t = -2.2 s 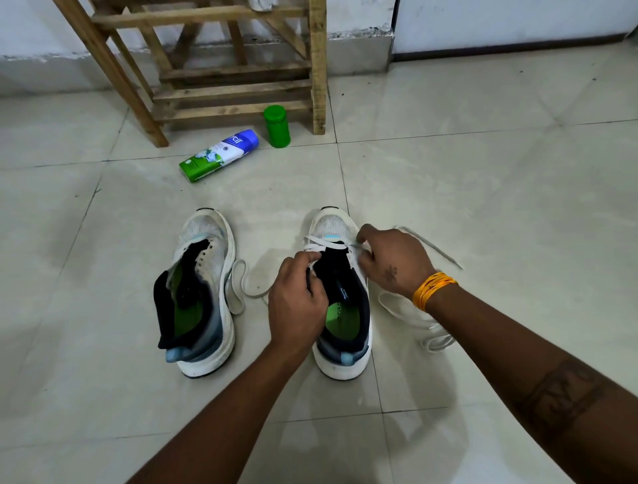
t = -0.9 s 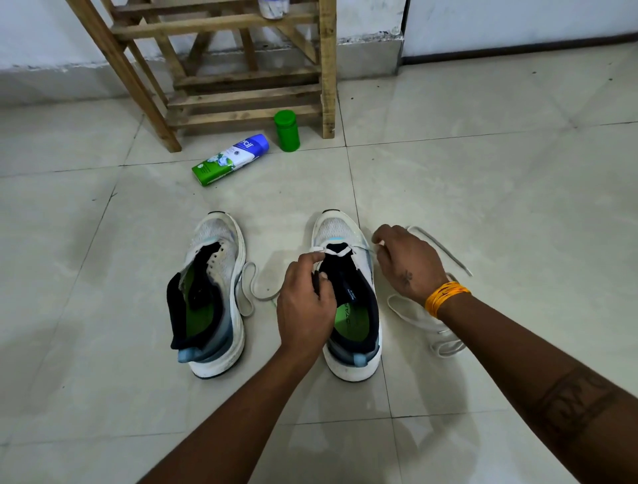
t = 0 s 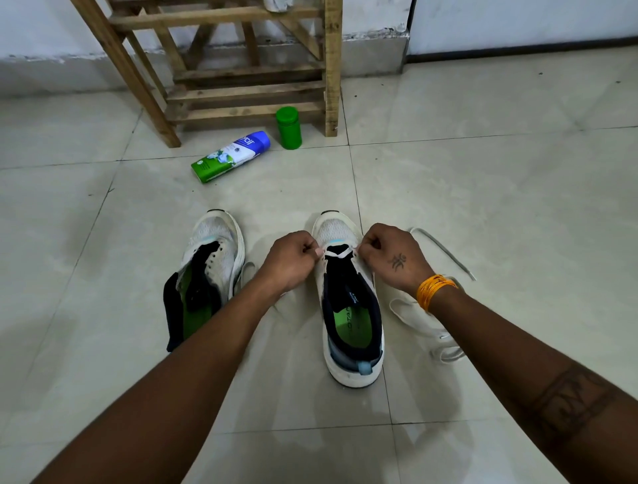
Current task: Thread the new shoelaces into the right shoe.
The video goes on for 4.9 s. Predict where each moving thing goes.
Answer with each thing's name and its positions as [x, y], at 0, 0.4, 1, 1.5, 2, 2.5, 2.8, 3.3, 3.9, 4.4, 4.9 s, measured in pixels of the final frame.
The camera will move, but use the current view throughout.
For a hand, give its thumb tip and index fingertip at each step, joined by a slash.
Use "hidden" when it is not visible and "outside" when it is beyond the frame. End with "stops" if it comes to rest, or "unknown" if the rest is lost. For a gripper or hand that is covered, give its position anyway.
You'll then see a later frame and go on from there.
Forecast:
white flat shoelace: [339, 251] [341, 242] [352, 191] [354, 56] outside outside outside outside outside [364, 153] [338, 241]
white and black sneaker: [347, 298] [347, 298] [347, 298] [347, 298] [347, 298] [347, 298] [347, 298] [347, 298] [347, 298] [347, 298] [357, 289]
left hand: [317, 250]/[316, 257] [315, 242]/[312, 254] [327, 156]/[322, 163] outside outside unknown
right hand: [366, 245]/[367, 251] [375, 241]/[371, 243] [351, 137]/[348, 148] outside unknown

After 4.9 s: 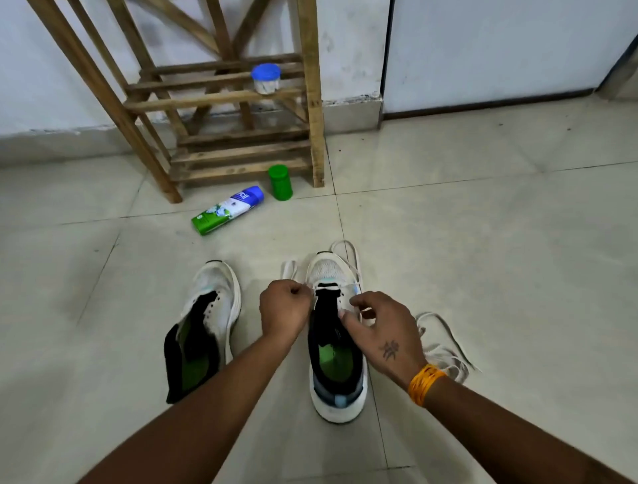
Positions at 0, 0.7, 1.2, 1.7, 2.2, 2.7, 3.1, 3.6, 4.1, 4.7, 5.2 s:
white flat shoelace: [327, 286] [324, 284] [325, 286] [328, 287] [343, 135] outside outside [338, 89] [327, 276] [332, 283] [317, 288]
white and black sneaker: [336, 337] [336, 341] [337, 350] hidden hidden hidden hidden hidden hidden [315, 332] [346, 320]
left hand: [305, 286]/[307, 304] [312, 280]/[313, 288] [296, 278]/[301, 284] [293, 250]/[299, 235] [299, 21]/[291, 9] outside outside outside [288, 257]/[288, 255] [324, 300]/[316, 295] [307, 299]/[313, 297]
right hand: [341, 310]/[350, 302] [343, 327]/[347, 309] [346, 328]/[347, 310] [357, 265]/[352, 246] outside/[326, 6] outside unknown

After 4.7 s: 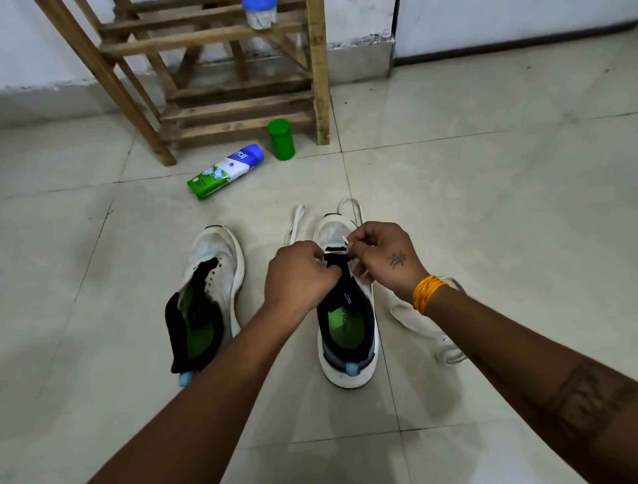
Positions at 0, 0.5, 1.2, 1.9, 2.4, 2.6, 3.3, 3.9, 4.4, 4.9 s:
white flat shoelace: [341, 247] [325, 252] [319, 254] [319, 261] [319, 261] [324, 258] [317, 262] stops
white and black sneaker: [345, 302] [374, 290] [353, 288] [345, 307] [344, 314] [344, 313] [339, 314] [340, 312] stops
left hand: [332, 264]/[324, 260] [314, 264]/[320, 261] [312, 258]/[316, 259] [292, 284]/[288, 285] [285, 298]/[283, 292] [309, 275]/[302, 272] [282, 287]/[281, 286] [287, 282]/[285, 278] [295, 280]/[288, 280] [300, 276]/[298, 271]
right hand: [358, 247]/[352, 251] [332, 257]/[334, 264] [327, 256]/[326, 262] [357, 279]/[353, 266] stops

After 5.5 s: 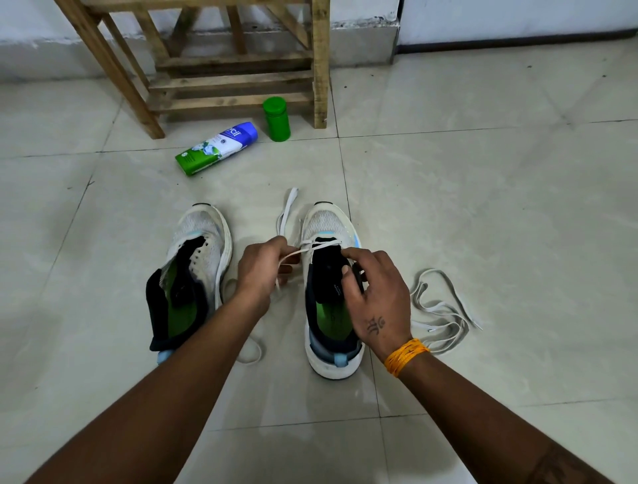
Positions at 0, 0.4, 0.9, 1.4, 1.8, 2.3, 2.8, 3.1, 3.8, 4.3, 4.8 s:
white flat shoelace: [301, 250] [307, 240] [306, 232] [297, 195] [295, 178] [286, 194] [297, 175] [289, 200] [308, 238] [333, 242] [340, 245]
left hand: [290, 244]/[297, 255] [305, 227]/[304, 232] [299, 189]/[306, 187] [286, 91]/[302, 96] [286, 83]/[304, 95] [281, 83]/[303, 98] [300, 103]/[312, 110] [288, 116]/[295, 113] [318, 193]/[319, 200] [327, 250]/[332, 256] [337, 253]/[349, 250]
right hand: [348, 268]/[345, 252] [349, 268]/[346, 251] [336, 237]/[332, 240] [299, 214]/[308, 232] [295, 199]/[301, 223] [289, 215]/[296, 240] [291, 194]/[297, 217] [291, 235]/[300, 256] [341, 239]/[344, 231] [352, 254]/[346, 255] [350, 255]/[344, 246]

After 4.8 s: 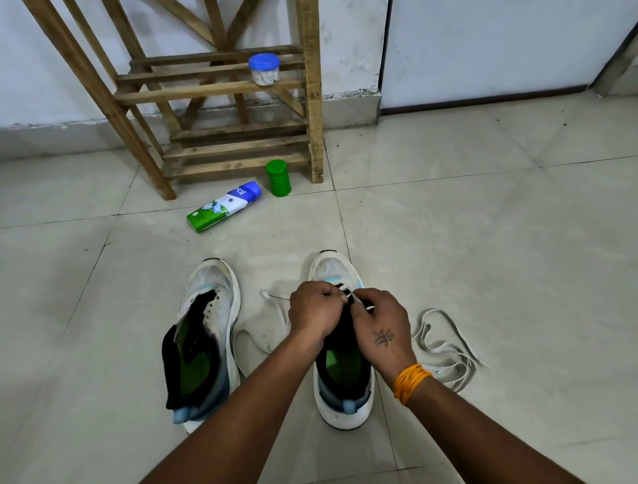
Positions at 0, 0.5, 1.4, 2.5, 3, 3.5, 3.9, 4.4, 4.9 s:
white flat shoelace: [344, 292] [351, 295] [331, 291] [334, 292] [327, 291] [333, 294] [341, 293] [366, 285] [346, 273]
left hand: [342, 300]/[353, 296] [340, 299]/[356, 297] [312, 305]/[312, 302] [314, 314]/[311, 314] [311, 314]/[308, 315] [309, 316]/[307, 316] [317, 305]/[314, 310] [361, 291]/[354, 293] [347, 244]/[349, 256]
right hand: [355, 301]/[348, 293] [364, 306]/[352, 300] [378, 285]/[377, 278] [367, 305]/[363, 292] [370, 303]/[368, 293] [364, 297]/[365, 292] [371, 297]/[372, 300] [377, 278]/[374, 278] [346, 269]/[344, 281]

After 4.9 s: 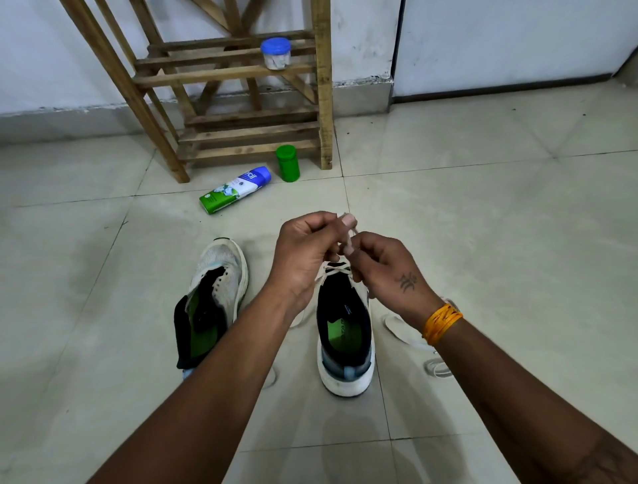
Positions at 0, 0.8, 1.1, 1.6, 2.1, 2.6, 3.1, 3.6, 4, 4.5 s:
white flat shoelace: [347, 250] [339, 240] [341, 241] [339, 240] [338, 250] [341, 265] [328, 271] [328, 273] [331, 271] [314, 288]
left hand: [348, 221]/[350, 233] [329, 223]/[335, 229] [319, 222]/[324, 225] [320, 231]/[321, 233] [327, 249]/[325, 248] [337, 284]/[324, 277] [316, 282]/[319, 279] [324, 276]/[325, 274] [324, 274]/[331, 272] [290, 302]/[287, 306]
right hand: [347, 246]/[344, 258] [342, 248]/[339, 243] [359, 250]/[360, 257] [349, 244]/[346, 246] [354, 248]/[351, 247] [354, 255]/[352, 258] [337, 273]/[337, 274] [334, 272]/[345, 287] [333, 271]/[334, 278] [362, 298]/[361, 289]

